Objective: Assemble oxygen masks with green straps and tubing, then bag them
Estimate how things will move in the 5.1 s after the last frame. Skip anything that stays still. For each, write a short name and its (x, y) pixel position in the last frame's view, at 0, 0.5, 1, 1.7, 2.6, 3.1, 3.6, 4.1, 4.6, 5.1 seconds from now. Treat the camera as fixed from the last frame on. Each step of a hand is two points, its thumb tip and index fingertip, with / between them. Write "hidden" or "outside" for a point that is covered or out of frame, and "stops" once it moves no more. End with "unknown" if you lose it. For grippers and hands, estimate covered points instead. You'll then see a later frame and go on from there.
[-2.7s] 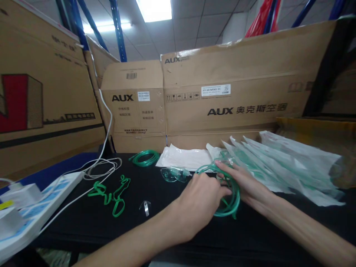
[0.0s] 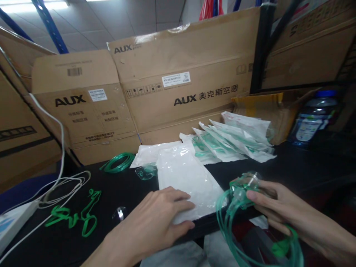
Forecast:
oxygen mask with green strap and coiled tubing: (248, 211) (240, 217) (230, 215) (218, 221) (202, 223) (198, 216) (202, 217) (205, 211) (201, 208) (201, 202)
white and clear packaging pouch: (186, 180) (187, 180) (184, 178) (188, 176) (175, 166) (175, 169) (172, 168) (172, 166) (184, 173) (184, 173)
left hand: (190, 228)/(197, 212) (189, 210)/(190, 209) (192, 188)/(192, 192) (201, 183)/(205, 181) (206, 207)/(209, 202) (194, 200)/(200, 185) (193, 187)/(196, 180) (194, 187)/(199, 177) (207, 196)/(211, 187) (203, 188)/(207, 182)
right hand: (240, 194)/(238, 196) (246, 197)/(246, 199) (224, 186)/(235, 198) (200, 199)/(199, 196) (191, 197)/(192, 199) (203, 187)/(198, 191) (209, 202)/(200, 192) (202, 209)/(204, 215) (209, 207)/(200, 193) (216, 227)/(204, 215)

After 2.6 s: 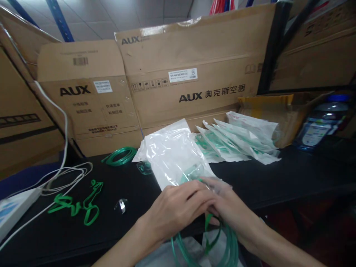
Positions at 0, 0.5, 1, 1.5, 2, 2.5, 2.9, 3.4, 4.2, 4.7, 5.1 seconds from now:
oxygen mask with green strap and coiled tubing: (205, 219) (200, 212) (204, 213) (207, 208) (204, 204) (204, 199) (202, 168) (203, 145) (208, 148) (199, 136) (194, 138)
white and clear packaging pouch: (179, 162) (178, 165) (175, 164) (175, 162) (187, 169) (187, 169) (202, 166) (201, 133) (207, 154) (200, 137) (194, 141)
left hand: (210, 204)/(212, 199) (197, 197)/(202, 182) (195, 183)/(198, 177) (197, 184)/(202, 175) (211, 193)/(214, 185) (206, 185)/(211, 179) (223, 198)/(226, 186) (225, 198)/(231, 190) (194, 160)/(201, 164) (203, 146)/(200, 141) (208, 150)/(199, 139)
right hand: (194, 193)/(195, 195) (207, 184)/(201, 188) (213, 199)/(203, 189) (206, 205)/(206, 212) (213, 204)/(203, 190) (220, 224)/(207, 212) (214, 192)/(208, 185) unknown

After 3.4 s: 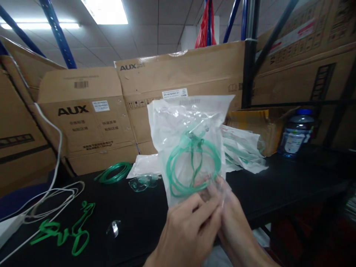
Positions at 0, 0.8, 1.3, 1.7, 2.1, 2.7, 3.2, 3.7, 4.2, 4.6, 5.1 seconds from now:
oxygen mask with green strap and coiled tubing: (193, 159) (199, 161) (190, 150) (186, 152) (214, 119) (237, 130) hidden hidden hidden hidden hidden
white and clear packaging pouch: (191, 148) (199, 167) (191, 151) (187, 154) (213, 120) (234, 129) stops
clear green oxygen mask without strap: (145, 182) (145, 182) (145, 182) (145, 182) (145, 182) (145, 182) (145, 182) (145, 182) (143, 180) (150, 193) (149, 199)
left hand: (215, 210)/(220, 202) (187, 173)/(194, 177) (194, 159)/(192, 154) (199, 163)/(191, 153) (205, 170)/(208, 169) (191, 171)/(188, 162) (195, 170)/(198, 163) (140, 166)/(142, 167) (139, 185)/(142, 177) (140, 184)/(143, 180) (133, 168)/(130, 176)

